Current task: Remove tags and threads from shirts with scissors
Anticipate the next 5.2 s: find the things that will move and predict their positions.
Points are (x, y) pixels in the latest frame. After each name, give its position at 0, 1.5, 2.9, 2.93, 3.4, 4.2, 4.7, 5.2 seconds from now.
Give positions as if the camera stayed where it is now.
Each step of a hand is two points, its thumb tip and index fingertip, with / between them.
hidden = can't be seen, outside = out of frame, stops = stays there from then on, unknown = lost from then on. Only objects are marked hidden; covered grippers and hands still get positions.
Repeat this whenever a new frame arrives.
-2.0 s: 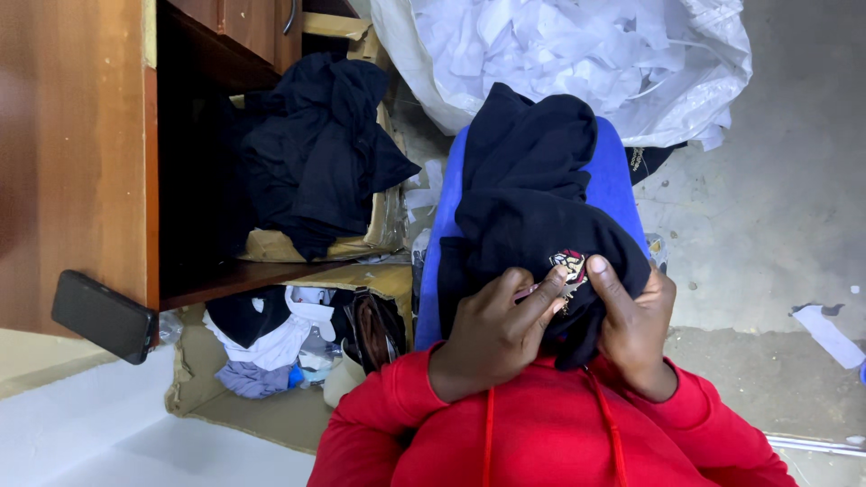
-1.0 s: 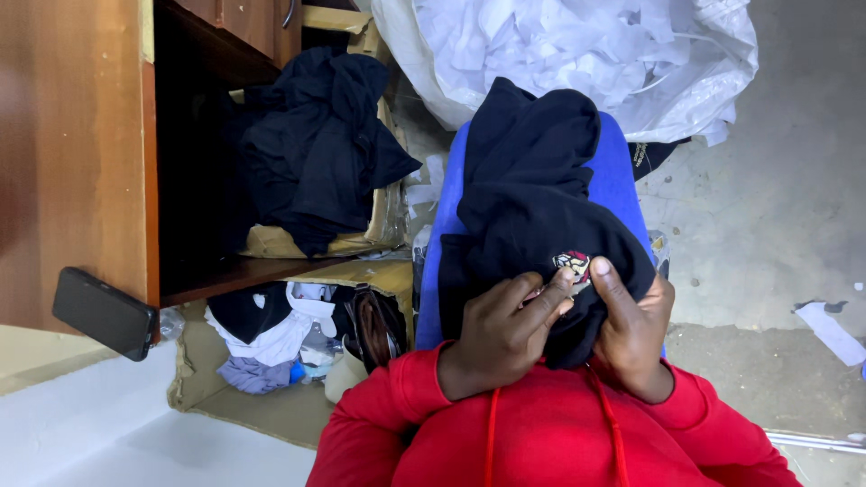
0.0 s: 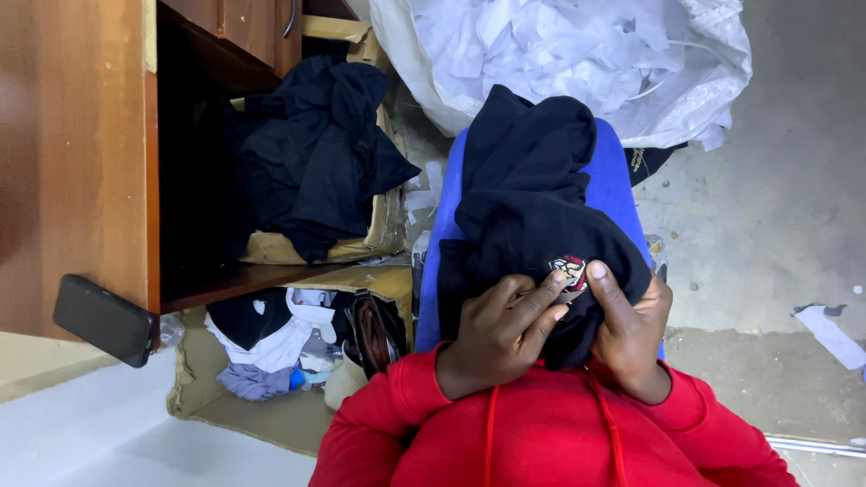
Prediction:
left hand: (562, 307)/(565, 279) (562, 307)/(567, 277) (558, 304)/(562, 274) (558, 304)/(563, 273) (558, 299)/(559, 272) (559, 296)/(559, 272) (563, 296)/(564, 275) (563, 290)/(564, 267)

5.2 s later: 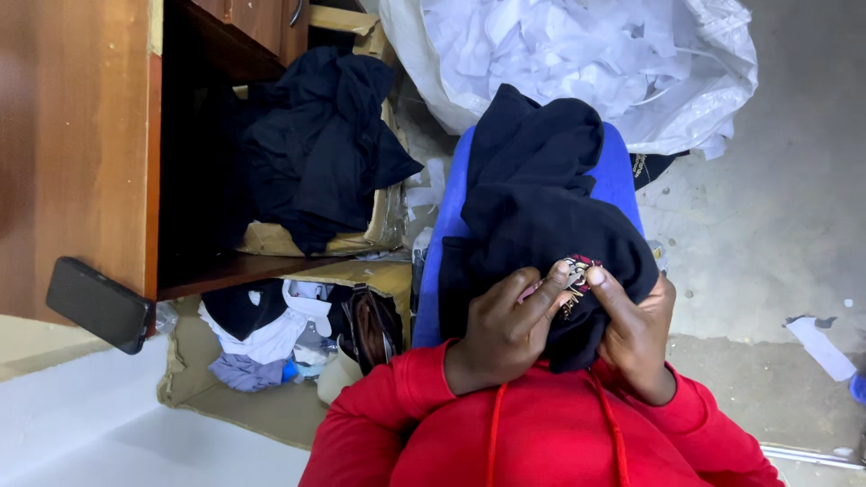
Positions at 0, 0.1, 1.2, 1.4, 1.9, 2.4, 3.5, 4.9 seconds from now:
left hand: (566, 293)/(569, 270) (567, 292)/(570, 271) (562, 297)/(561, 268) (566, 303)/(566, 272) (568, 302)/(574, 270) (557, 299)/(574, 280) (565, 305)/(569, 278) (548, 312)/(564, 286)
right hand: (590, 266)/(596, 250) (588, 268)/(597, 250) (593, 264)/(599, 253) (603, 261)/(602, 249) (609, 266)/(610, 258) (603, 265)/(607, 261) (602, 270)/(605, 267) (596, 279)/(598, 274)

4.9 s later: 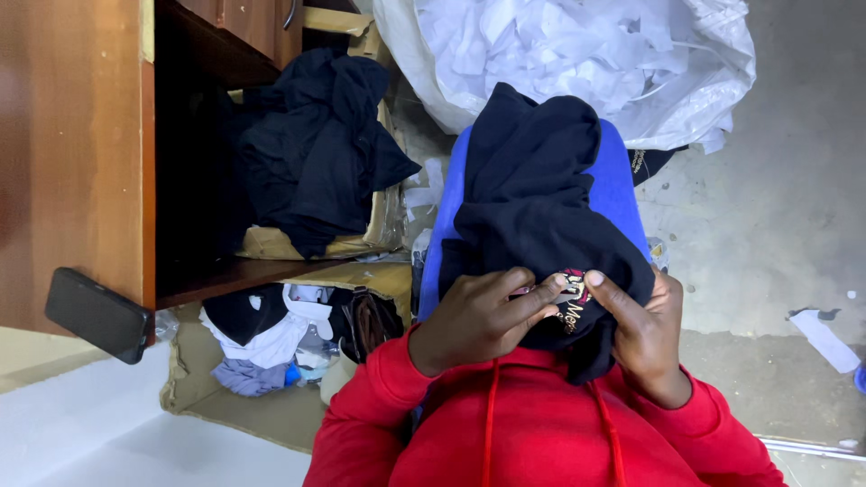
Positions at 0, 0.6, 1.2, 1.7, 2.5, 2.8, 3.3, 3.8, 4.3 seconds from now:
right hand: (595, 277)/(597, 271) (595, 278)/(596, 274) (596, 282)/(599, 279) (592, 272)/(596, 269) (591, 280)/(596, 285) (591, 289)/(595, 295) (599, 265)/(595, 254) (601, 262)/(588, 244) (602, 268)/(592, 251)

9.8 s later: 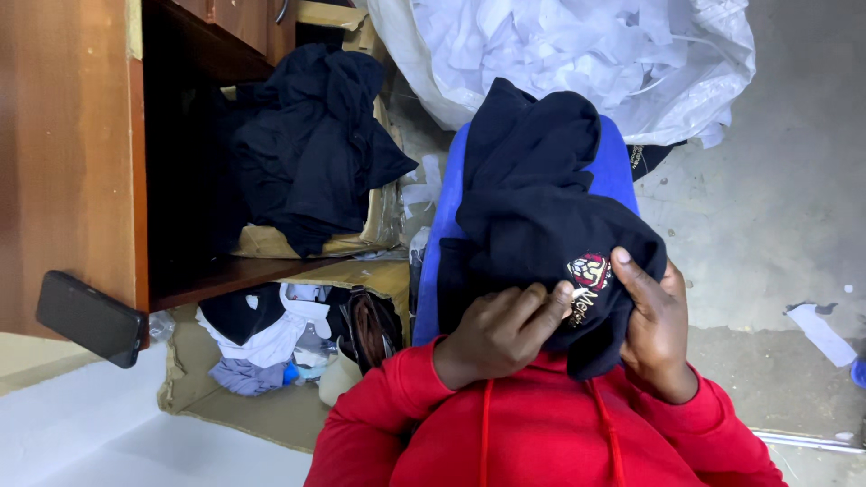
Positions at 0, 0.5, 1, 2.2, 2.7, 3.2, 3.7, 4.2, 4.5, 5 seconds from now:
small pink-handled thread snips: (558, 303) (559, 299) (547, 315) (564, 296) (577, 305) (577, 304) (574, 302) (562, 304) (567, 297) (568, 296)
left hand: (561, 307)/(575, 288) (565, 307)/(568, 284) (574, 349)/(575, 302) (564, 307)/(567, 261) (573, 320)/(578, 281) (575, 320)/(579, 278) (570, 322)/(572, 276) (566, 311)/(580, 282) (578, 305)/(580, 278) (579, 303)/(583, 280)
right hand: (617, 248)/(611, 241) (623, 250)/(625, 242) (615, 256)/(607, 247) (610, 257)/(592, 236) (622, 257)/(596, 235) (617, 259)/(592, 236) (612, 257)/(590, 230) (610, 256)/(588, 238) (612, 247)/(593, 244) (612, 247)/(595, 246)

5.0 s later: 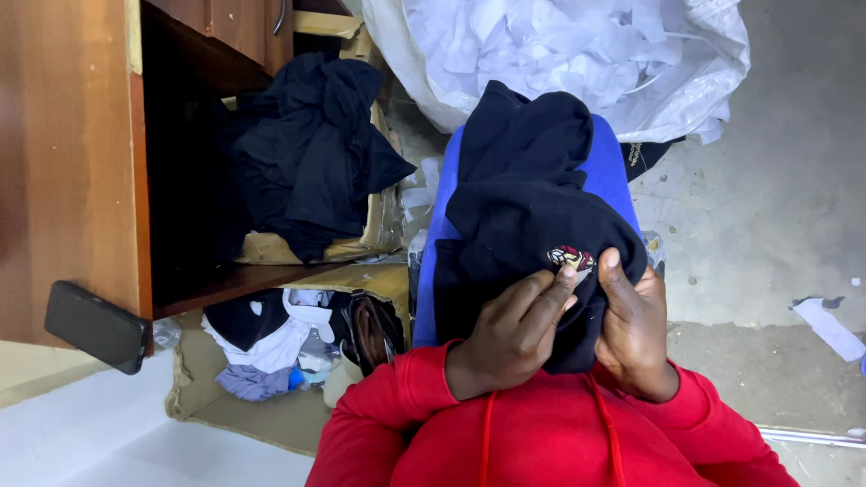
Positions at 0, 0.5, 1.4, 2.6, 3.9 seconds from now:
small pink-handled thread snips: (564, 289) (560, 292) (560, 291) (511, 257) (532, 248)
left hand: (575, 297)/(579, 274) (565, 303)/(565, 266) (566, 305)/(560, 266) (558, 270)/(534, 214) (595, 300)/(537, 186)
right hand: (607, 240)/(590, 240) (609, 239)/(590, 239) (603, 239)/(585, 237) (608, 205)/(585, 214) (632, 228)/(590, 195)

